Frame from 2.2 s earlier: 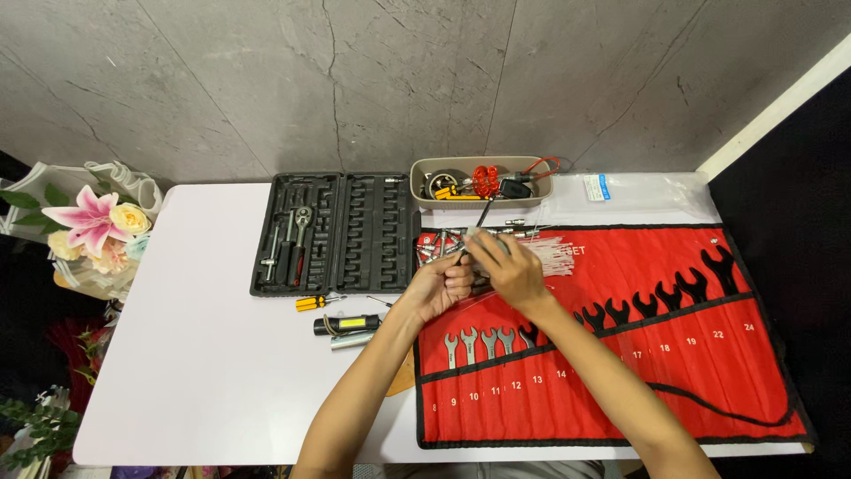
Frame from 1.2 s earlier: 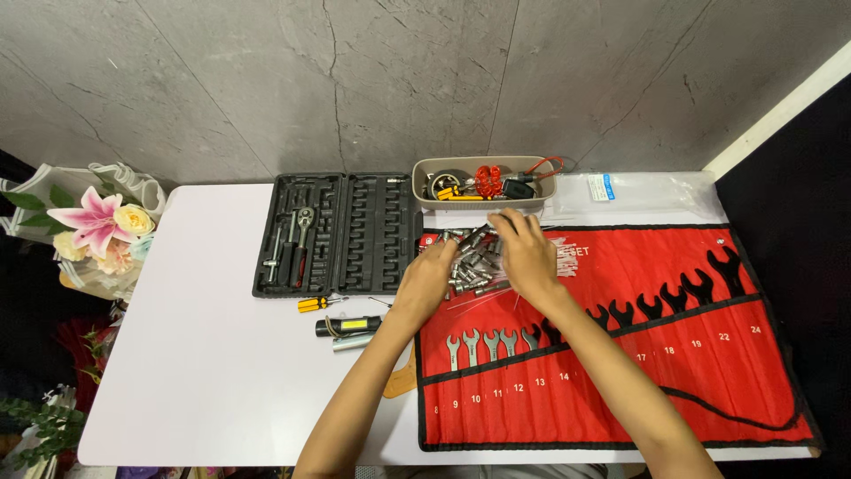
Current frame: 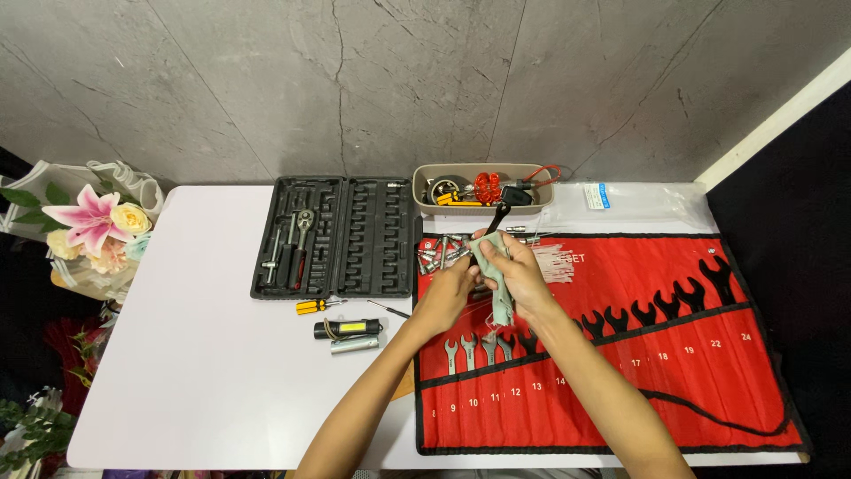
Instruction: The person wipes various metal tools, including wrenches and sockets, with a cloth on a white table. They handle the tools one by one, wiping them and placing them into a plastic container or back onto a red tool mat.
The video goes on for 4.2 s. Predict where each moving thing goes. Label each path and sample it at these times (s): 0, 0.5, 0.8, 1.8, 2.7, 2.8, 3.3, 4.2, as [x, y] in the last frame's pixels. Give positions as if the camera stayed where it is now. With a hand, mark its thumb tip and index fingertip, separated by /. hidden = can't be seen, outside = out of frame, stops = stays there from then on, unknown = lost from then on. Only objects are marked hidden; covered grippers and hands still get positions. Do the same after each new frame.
pale green cloth: [496, 271] [522, 257] [504, 271] [500, 280] [483, 300] [487, 302] [480, 327] [526, 293]
small combination wrench: [491, 229] [493, 248] [500, 231] [487, 236] [451, 242] [470, 256] [419, 253] [430, 323]
left hand: [477, 266]/[475, 273] [479, 273]/[476, 279] [480, 271]/[479, 277] [470, 253]/[470, 245] [457, 223]/[450, 236] [473, 246]/[464, 255] [414, 224]/[404, 202] [437, 296]/[435, 274]
right hand: [489, 240]/[478, 235] [513, 224]/[501, 222] [497, 238]/[487, 235] [479, 255]/[474, 257] [459, 277]/[457, 278] [465, 277]/[461, 274] [457, 315]/[454, 313] [515, 270]/[513, 264]

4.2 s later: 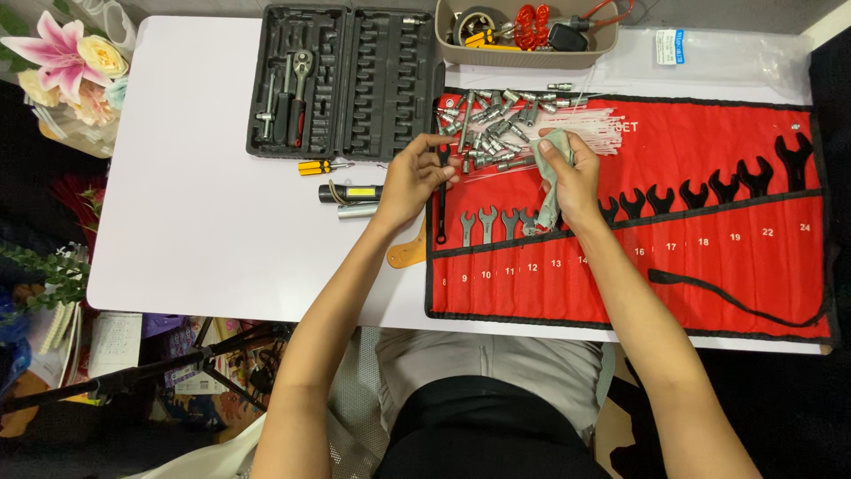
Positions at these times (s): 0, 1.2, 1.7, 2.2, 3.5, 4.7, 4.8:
pale green cloth: [552, 170] [552, 170] [552, 171] [551, 96] [523, 35] [536, 38] [523, 50]
small combination wrench: [441, 196] [440, 240] stops
orange plastic scraper: [410, 251] [425, 241] [402, 222] [494, 87] [501, 44] stops
left hand: [452, 169]/[451, 145] [427, 257]/[428, 203] [388, 246]/[386, 208] [489, 107]/[507, 103] [488, 75]/[504, 55] [495, 83]/[505, 71] [494, 82]/[506, 68]
right hand: [544, 142]/[542, 136] [547, 142]/[544, 136] [549, 143]/[545, 136] [549, 98]/[565, 65] [521, 59]/[520, 33] [530, 76]/[528, 43] [521, 85]/[519, 53]

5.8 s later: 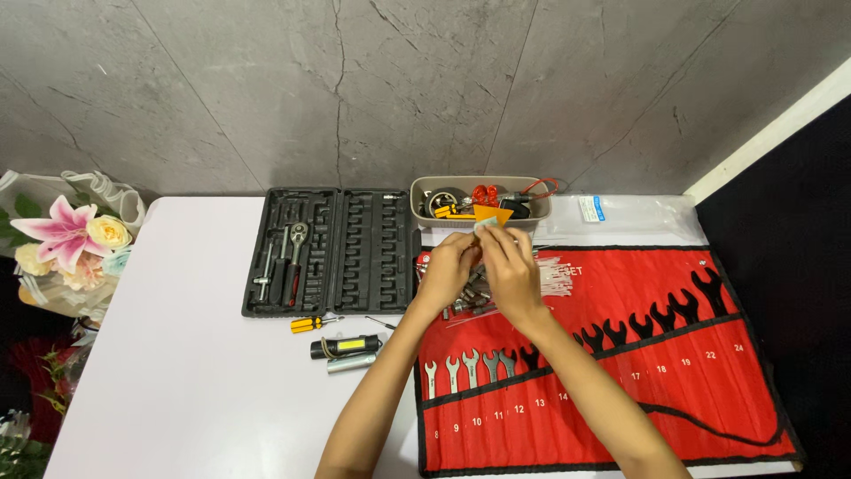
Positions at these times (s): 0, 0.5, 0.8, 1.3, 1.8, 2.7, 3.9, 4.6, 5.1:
pale green cloth: [485, 226] [495, 225] [510, 207] [508, 203] [513, 226] [585, 245] [560, 263] [516, 271] [518, 259]
orange plastic scraper: [489, 216] [496, 216] [488, 221] [485, 218] [499, 226] [542, 171] [521, 178] [509, 178] [509, 178]
thin black screwdriver bit: [383, 323] [383, 323] [383, 323] [383, 323] [383, 323] [383, 323] [383, 323] [405, 315] [439, 241]
left hand: [476, 250]/[482, 236] [476, 250]/[484, 239] [476, 243]/[479, 226] [475, 240]/[476, 224] [485, 246]/[489, 232] [505, 175]/[523, 165] [479, 195]/[502, 165] [407, 331]/[406, 322] [442, 274]/[442, 268]
right hand: [487, 248]/[484, 228] [492, 254]/[487, 231] [505, 232]/[502, 211] [505, 231]/[502, 211] [511, 250]/[507, 231] [580, 252]/[583, 235] [559, 262]/[555, 246] [515, 274]/[515, 257] [514, 257]/[516, 236]

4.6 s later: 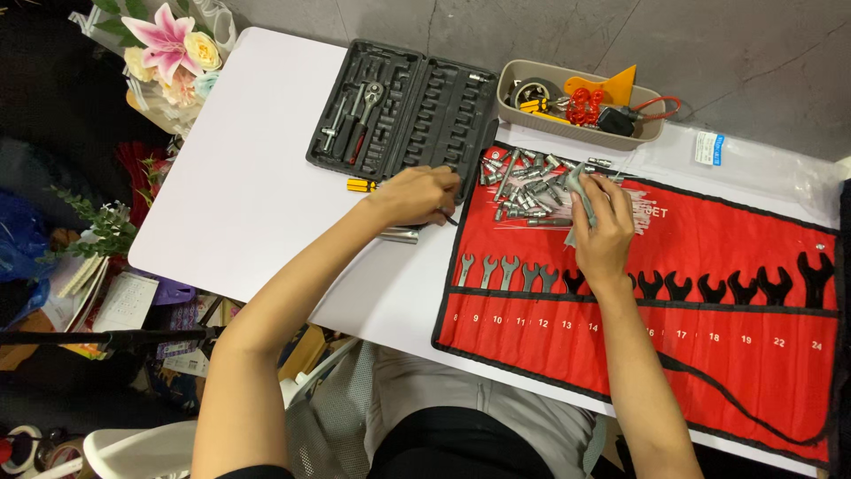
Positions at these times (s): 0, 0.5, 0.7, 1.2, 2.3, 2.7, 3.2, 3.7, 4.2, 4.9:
pale green cloth: [578, 193] [586, 176] [573, 146] [569, 120] [587, 127] [587, 127] [571, 120] [571, 128] [575, 174] [577, 174]
thin black screwdriver bit: [449, 218] [508, 152] [536, 119] [541, 136] [550, 123] [551, 121] [555, 117] [564, 116] [580, 128] [576, 125]
left hand: [443, 224]/[445, 214] [496, 174]/[498, 167] [538, 122]/[546, 113] [547, 111]/[556, 91] [542, 97]/[536, 101] [539, 94]/[535, 100] [552, 102]/[545, 106] [562, 111]/[556, 111] [573, 132]/[565, 128] [553, 139]/[552, 125]
right hand: [576, 196]/[584, 177] [582, 172]/[594, 148] [570, 150]/[580, 121] [566, 143]/[574, 117] [579, 146]/[586, 121] [579, 145]/[586, 119] [565, 143]/[574, 112] [559, 141]/[571, 116] [591, 130]/[577, 126] [587, 130]/[579, 125]

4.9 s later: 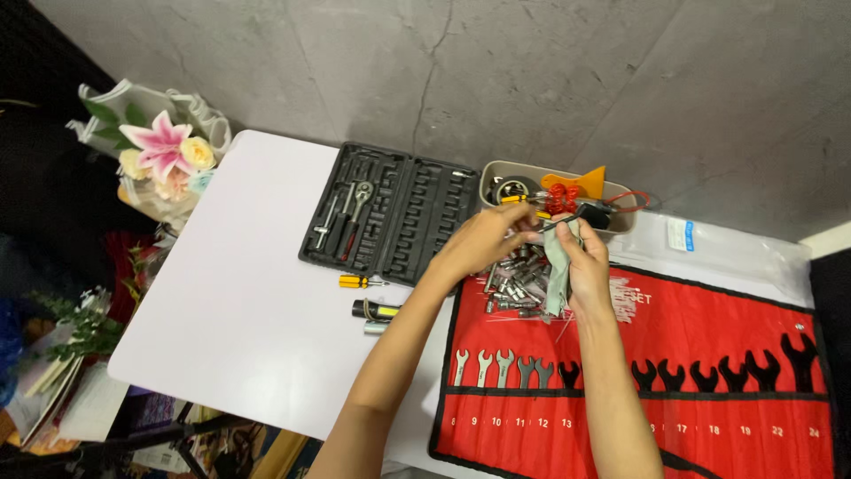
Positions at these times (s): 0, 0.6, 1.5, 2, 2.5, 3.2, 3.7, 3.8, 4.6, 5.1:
pale green cloth: [557, 263] [562, 249] [554, 250] [553, 250] [547, 248] [525, 268] [536, 270] [536, 266] [519, 240] [505, 236]
thin black screwdriver bit: [552, 222] [383, 144] [388, 145] [383, 145] [377, 145] [378, 156] stops
black flashlight with yellow panel: [378, 311] [378, 311] [378, 311] [378, 311] [378, 311] [414, 306] [510, 276] [503, 251] [506, 231] [497, 223]
long silver socket: [375, 327] [375, 327] [375, 327] [375, 327] [375, 327] [417, 325] [517, 305] [508, 302] stops
left hand: [531, 237]/[530, 223] [372, 150]/[371, 143] [373, 153]/[384, 145] [381, 156]/[390, 151] [389, 161]/[390, 146] [412, 330]/[417, 293] [514, 285]/[500, 267] [514, 251]/[503, 247] [495, 214]/[513, 207] [478, 209]/[495, 201]
right hand: [562, 224]/[554, 219] [571, 218]/[565, 213] [560, 220]/[555, 213] [559, 220]/[553, 218] [549, 227]/[544, 211] [522, 248]/[515, 229] [534, 247]/[529, 230] [537, 243]/[535, 225] [518, 250]/[520, 228] [504, 254]/[507, 225]

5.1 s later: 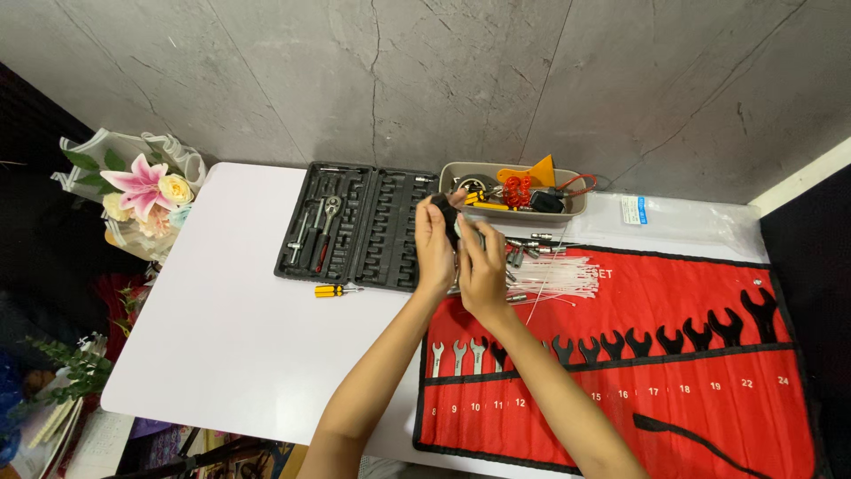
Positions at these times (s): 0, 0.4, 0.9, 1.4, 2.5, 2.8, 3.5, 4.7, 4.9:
pale green cloth: [461, 229] [474, 212] [463, 218] [489, 214] [519, 238] [479, 257] [541, 234] [502, 246] [501, 249]
black flashlight with yellow panel: [445, 216] [460, 216] [442, 210] [472, 231] [484, 199] [481, 187] [498, 150] [489, 185] [489, 185]
left hand: [431, 206]/[449, 197] [460, 216]/[457, 202] [445, 208]/[438, 198] [464, 209]/[462, 213] [472, 211]/[464, 207] [467, 210]/[468, 213] [487, 159]/[478, 151] [362, 298]/[357, 292] [378, 294]/[374, 286]
right hand: [463, 245]/[462, 218] [481, 231]/[480, 208] [463, 246]/[459, 225] [486, 236]/[483, 209] [522, 212]/[524, 193] [483, 232]/[484, 210] [551, 208]/[543, 200] [499, 222]/[496, 209] [499, 223]/[495, 211]

